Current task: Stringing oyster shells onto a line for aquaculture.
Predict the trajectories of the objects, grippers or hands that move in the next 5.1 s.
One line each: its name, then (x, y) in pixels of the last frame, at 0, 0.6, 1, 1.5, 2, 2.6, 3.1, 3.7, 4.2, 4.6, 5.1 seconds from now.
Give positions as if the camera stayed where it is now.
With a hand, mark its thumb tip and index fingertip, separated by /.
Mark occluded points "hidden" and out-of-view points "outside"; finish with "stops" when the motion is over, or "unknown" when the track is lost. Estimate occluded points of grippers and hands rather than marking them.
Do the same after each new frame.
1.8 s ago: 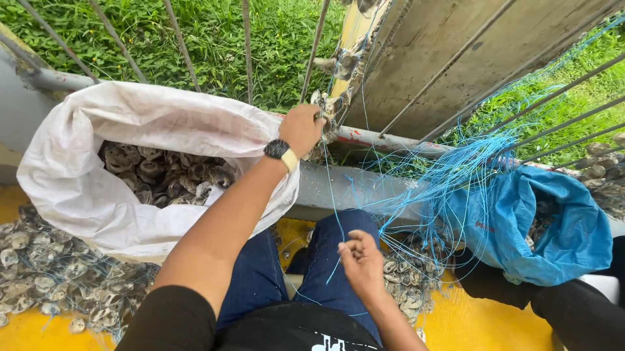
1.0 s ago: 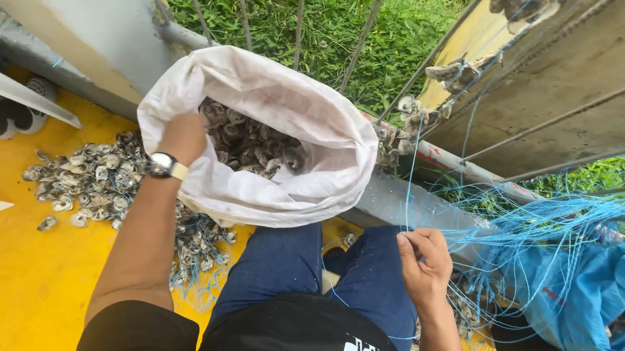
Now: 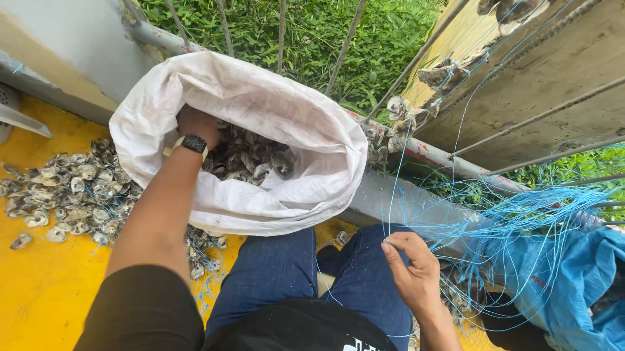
blue nylon line: (392, 200) (393, 210) (400, 209) (399, 210) (395, 208) (384, 255) (376, 255) (387, 256) (392, 226) (400, 228) (385, 251)
pale oyster shell: hidden (361, 216) (391, 230) (387, 231) (407, 252) (422, 249) (415, 245) (409, 249) (402, 261) (415, 268) (418, 259)
left hand: (212, 124)/(209, 116) (337, 198)/(345, 186) (357, 210)/(366, 203) (359, 212)/(368, 208) (380, 246)/(382, 230) (381, 229)/(390, 222) (378, 226)/(386, 220) (379, 226)/(385, 221) (382, 240)/(389, 228) (384, 245)/(387, 239) (383, 240)/(388, 230)
right hand: (385, 247)/(387, 242) (378, 251)/(378, 242) (381, 254)/(380, 245) (382, 253)/(381, 245) (380, 246)/(380, 237) (384, 271)/(388, 258) (371, 278)/(369, 274) (386, 273)/(387, 269) (391, 236)/(391, 228) (404, 235)/(413, 234) (380, 270)/(382, 269)

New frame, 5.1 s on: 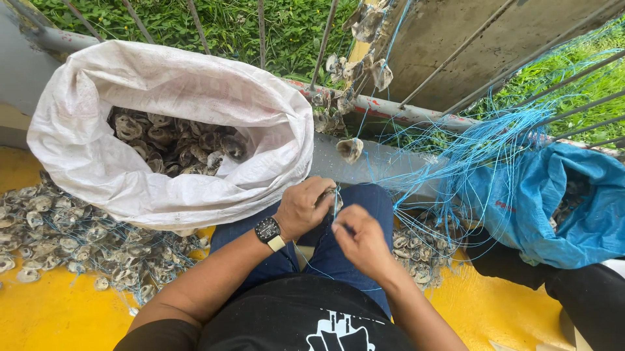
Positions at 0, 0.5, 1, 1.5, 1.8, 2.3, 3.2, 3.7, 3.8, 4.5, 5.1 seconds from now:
blue nylon line: (336, 207) (332, 232) (332, 221) (359, 202) (336, 191) (313, 200) (316, 200) (316, 202) (315, 202) (318, 207) (318, 206)
pale oyster shell: (335, 202) (344, 210) (334, 196) (309, 171) stops
dark grey oyster shell: hidden hidden hidden hidden hidden (273, 186) (298, 195) (301, 200) (301, 200) (303, 203) (305, 205)
left hand: (332, 196)/(333, 186) (336, 208)/(343, 199) (338, 186)/(338, 184) (213, 141)/(212, 134) (216, 147)/(209, 138) (273, 175)/(279, 170) (295, 188)/(303, 180) (295, 194)/(307, 187) (295, 193)/(308, 187) (303, 195)/(312, 189) (307, 197)/(314, 192)
right hand: (336, 227)/(338, 225) (326, 241)/(325, 239) (332, 245)/(329, 242) (360, 218)/(354, 204) (337, 219)/(337, 210) (320, 209)/(319, 200) (320, 208)/(321, 201) (321, 210)/(323, 203) (319, 211)/(321, 204) (316, 217)/(318, 211) (317, 212)/(318, 206)

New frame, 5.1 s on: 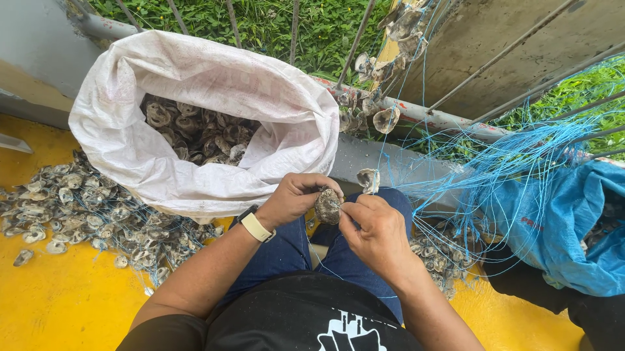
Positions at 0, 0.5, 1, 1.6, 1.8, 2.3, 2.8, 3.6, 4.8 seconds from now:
blue nylon line: (343, 208) (342, 202) (348, 198) (346, 192) (346, 195) (349, 191) (355, 198) stops
dark grey oyster shell: (328, 206) (331, 204) (339, 210) (332, 205) (336, 210) (339, 208) (343, 207) (350, 206) (341, 219)
left hand: (331, 198)/(339, 194) (331, 197)/(340, 190) (330, 205)/(334, 195) (322, 204)/(327, 198) (334, 206)/(338, 199) (345, 192)/(348, 188) (341, 212)/(349, 205) (350, 200)/(354, 192) (352, 193)/(356, 189)
right hand: (340, 214)/(342, 208) (338, 211)/(341, 203) (350, 204)/(349, 198) (357, 197)/(358, 196) (351, 201)/(347, 197) (349, 201)/(348, 198) (356, 208)/(354, 203) (362, 202)/(362, 198) (357, 201)/(356, 199)

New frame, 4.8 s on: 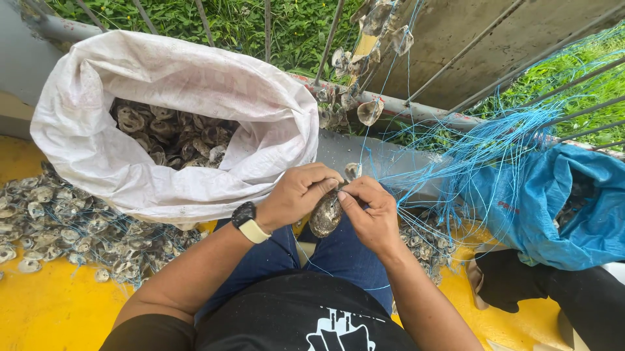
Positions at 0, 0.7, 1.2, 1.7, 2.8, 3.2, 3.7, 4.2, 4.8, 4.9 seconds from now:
blue nylon line: (340, 189) (347, 196) (342, 193) (344, 189) (346, 196) (346, 195) (348, 197) (343, 202) (338, 204) (330, 201)
dark grey oyster shell: (325, 214) (337, 216) (336, 200) (338, 207) hidden hidden (341, 208) (333, 218) (326, 227) (319, 228)
left hand: (335, 188)/(339, 184) (335, 208)/(344, 198) (335, 198)/(336, 191) (338, 189)/(335, 184) (340, 203)/(340, 196) (341, 202)/(340, 190) (343, 200)/(345, 191) (338, 198)/(331, 197) (333, 218)/(329, 216) (329, 222)/(323, 220)
right hand: (341, 196)/(340, 194) (349, 203)/(347, 199) (345, 199)/(347, 195) (349, 194)/(346, 190) (352, 202)/(351, 194) (351, 201)/(350, 197) (351, 201)/(349, 200) (347, 205)/(350, 207) (341, 207)/(345, 200) (341, 205)/(345, 195)

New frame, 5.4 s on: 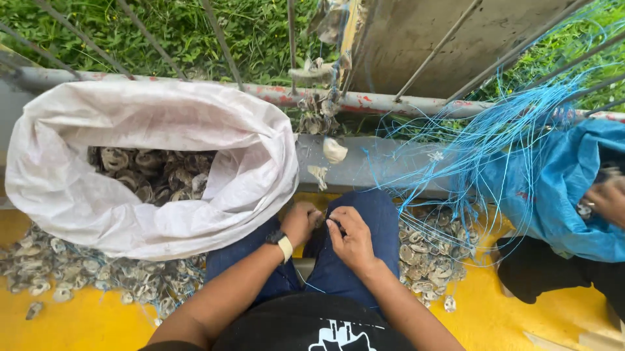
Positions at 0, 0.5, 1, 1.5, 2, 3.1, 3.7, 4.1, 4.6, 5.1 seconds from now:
blue nylon line: hidden hidden (329, 233) (288, 244) (287, 234) (282, 219) (307, 224) (310, 217) (322, 200) (325, 206)
whitish round oyster shell: hidden hidden hidden hidden hidden (250, 198) (283, 206) (297, 219) (309, 232) (320, 229)
left hand: (320, 215)/(315, 217) (328, 216)/(318, 191) (322, 207)/(336, 206) (255, 253)/(255, 250) (226, 213)/(228, 210) (234, 202)/(238, 185) (271, 209)/(274, 197) (282, 225)/(294, 206) (301, 223)/(308, 207) (309, 239)/(317, 218)
right hand: (330, 224)/(333, 218) (371, 177)/(386, 160) (337, 240)/(339, 236) (325, 244)/(323, 236) (299, 240)/(297, 230) (301, 228)/(299, 222) (321, 232)/(321, 225) (317, 225)/(314, 217) (324, 228)/(315, 220) (342, 222)/(321, 201)

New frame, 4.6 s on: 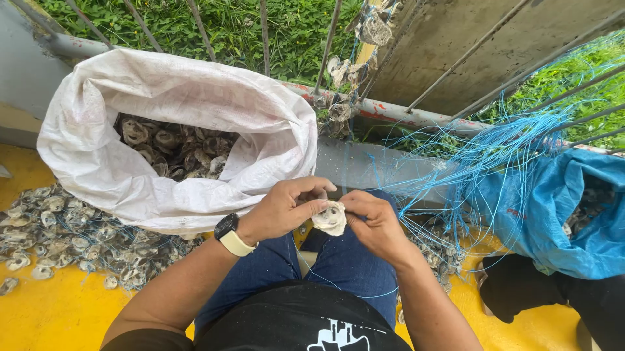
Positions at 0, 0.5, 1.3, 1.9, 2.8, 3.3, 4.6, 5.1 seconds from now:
blue nylon line: (345, 190) (348, 195) (359, 225) hidden hidden hidden hidden hidden
whitish round oyster shell: (330, 218) (341, 216) (340, 196) hidden hidden hidden hidden hidden
grey ridged oyster shell: (375, 26) (375, 26) (375, 26) (375, 26) outside outside outside outside
left hand: (325, 208)/(332, 194) (332, 223)/(340, 204) (330, 195)/(342, 183) (384, 9)/outside outside outside outside outside
right hand: (342, 217)/(335, 209) (362, 211)/(343, 192) (429, 239)/(405, 223) (418, 281)/(421, 272) (423, 246)/(421, 248) outside outside outside

